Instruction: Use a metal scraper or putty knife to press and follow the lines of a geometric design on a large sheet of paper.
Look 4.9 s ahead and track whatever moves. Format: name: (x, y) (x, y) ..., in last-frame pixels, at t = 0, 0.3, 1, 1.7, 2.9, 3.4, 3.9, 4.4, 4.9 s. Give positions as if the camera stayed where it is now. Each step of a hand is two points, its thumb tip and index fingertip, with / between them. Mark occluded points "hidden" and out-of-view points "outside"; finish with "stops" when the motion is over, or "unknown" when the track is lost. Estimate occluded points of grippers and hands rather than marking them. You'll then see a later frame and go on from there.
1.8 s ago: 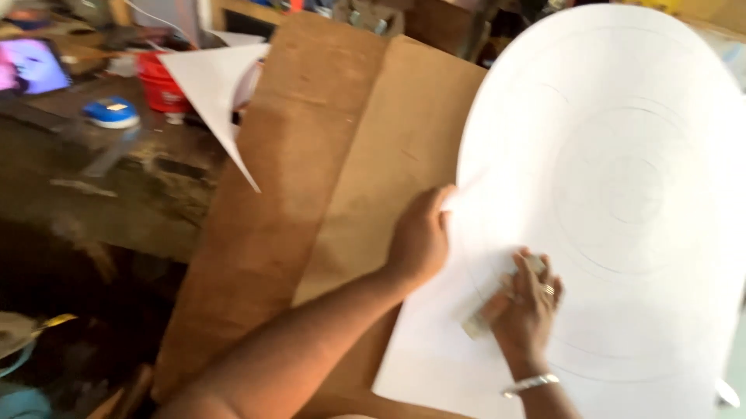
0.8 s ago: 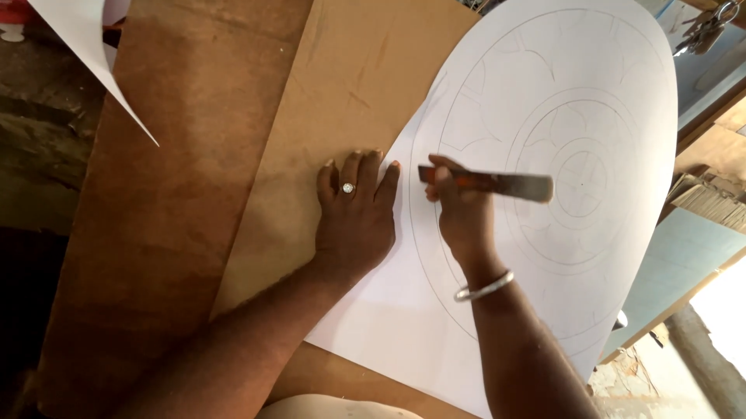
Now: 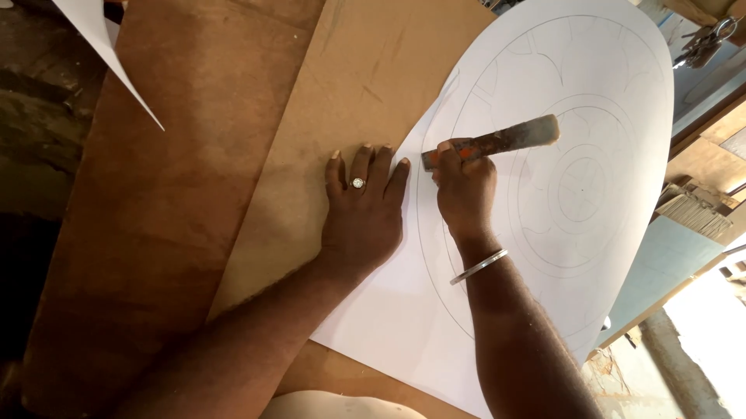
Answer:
flat metal scraper blade with orange mark: (492, 143) (489, 132) (483, 132) (481, 135) (480, 154) (478, 163) (476, 175) (476, 185) (474, 194)
right hand: (446, 147)/(434, 161) (443, 144)/(433, 164) (436, 147)/(431, 171) (435, 153)/(432, 181) (433, 170)/(430, 192) (433, 180)/(431, 202) (432, 193)/(427, 205) (432, 204)/(427, 212) (431, 212)/(427, 217)

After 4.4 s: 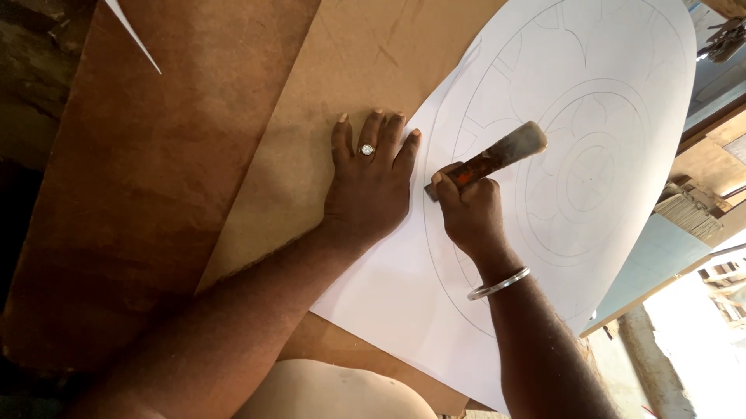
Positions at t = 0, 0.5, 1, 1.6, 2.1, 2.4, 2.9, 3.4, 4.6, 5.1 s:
large white paper sheet with circular design: (563, 187) (563, 187) (563, 187) (563, 187) (563, 187) (563, 187) (563, 187) (563, 187) (547, 155) (587, 147)
flat metal scraper blade with orange mark: (487, 162) (484, 171) (481, 179) (479, 189) (480, 195) (480, 202) (478, 209) (479, 218) (488, 239) (485, 224)
left hand: (402, 169)/(408, 133) (401, 167)/(406, 132) (399, 165)/(405, 131) (399, 165)/(405, 132) (400, 163)/(405, 133) (403, 162)/(405, 133) (403, 161)/(405, 132) (404, 161)/(406, 133) (441, 112)/(414, 87) (485, 120)/(472, 110)
right hand: (440, 179)/(434, 186) (439, 187)/(433, 192) (436, 195)/(432, 200) (435, 205)/(430, 210) (435, 212)/(431, 215) (435, 216)/(432, 222) (436, 223)/(432, 228) (437, 233)/(436, 240) (445, 219)/(443, 216) (444, 200)/(443, 194)

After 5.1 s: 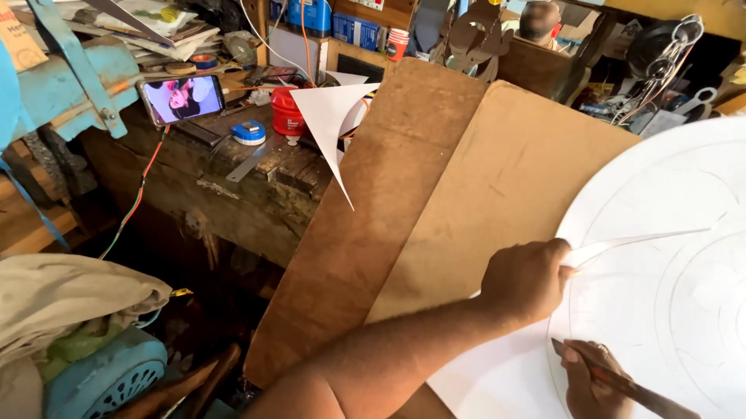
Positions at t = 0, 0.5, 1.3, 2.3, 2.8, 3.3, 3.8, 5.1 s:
large white paper sheet with circular design: (688, 297) (672, 270) (659, 282) (637, 284) stops
flat metal scraper blade with orange mark: (624, 385) (619, 291) (649, 303) (599, 232) (596, 225) (596, 226) (590, 229) (589, 240)
left hand: (575, 269)/(562, 262) (580, 191)/(585, 171) (520, 218)/(512, 182) (507, 248)/(514, 219) stops
right hand: (568, 350)/(567, 344) (567, 259)/(565, 254) (580, 275)/(573, 275) (548, 239)/(539, 247) (545, 239)/(539, 252) (543, 240)/(539, 252) (542, 245)/(540, 262) (539, 256)/(536, 270)

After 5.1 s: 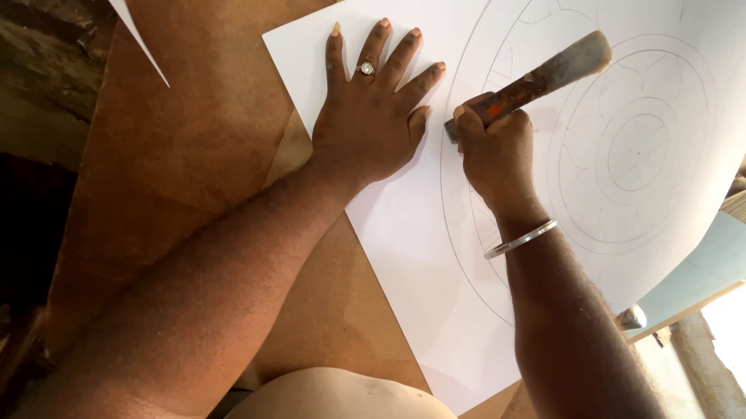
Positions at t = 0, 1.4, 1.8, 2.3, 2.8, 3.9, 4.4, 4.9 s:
flat metal scraper blade with orange mark: (529, 87) (518, 117) (515, 124) (512, 139) (511, 151) (506, 179) (503, 190) (501, 202)
right hand: (464, 113)/(458, 133) (456, 140)/(452, 151) (455, 147)/(450, 158) (454, 162)/(448, 168) (452, 174)/(449, 178) (452, 201)/(448, 203) (451, 211)/(449, 214) (451, 220)/(450, 228)

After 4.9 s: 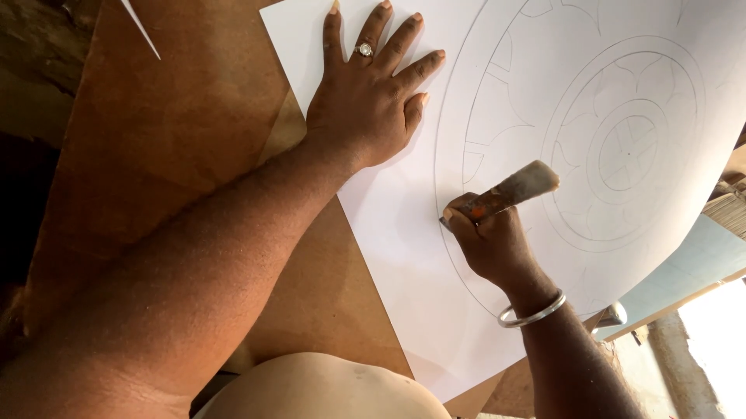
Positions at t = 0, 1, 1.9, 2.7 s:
large white paper sheet with circular design: (584, 155) (565, 141) (592, 134) (582, 125)
flat metal scraper blade with orange mark: (500, 197) (531, 255) (467, 238) (488, 207)
left hand: (422, 96)/(436, 51) (423, 88)/(442, 39) (455, 71)/(470, 12) (439, 91)/(451, 34)
right hand: (449, 213)/(448, 221) (483, 233)/(481, 222) (459, 194)/(463, 171) (457, 168)/(463, 158)

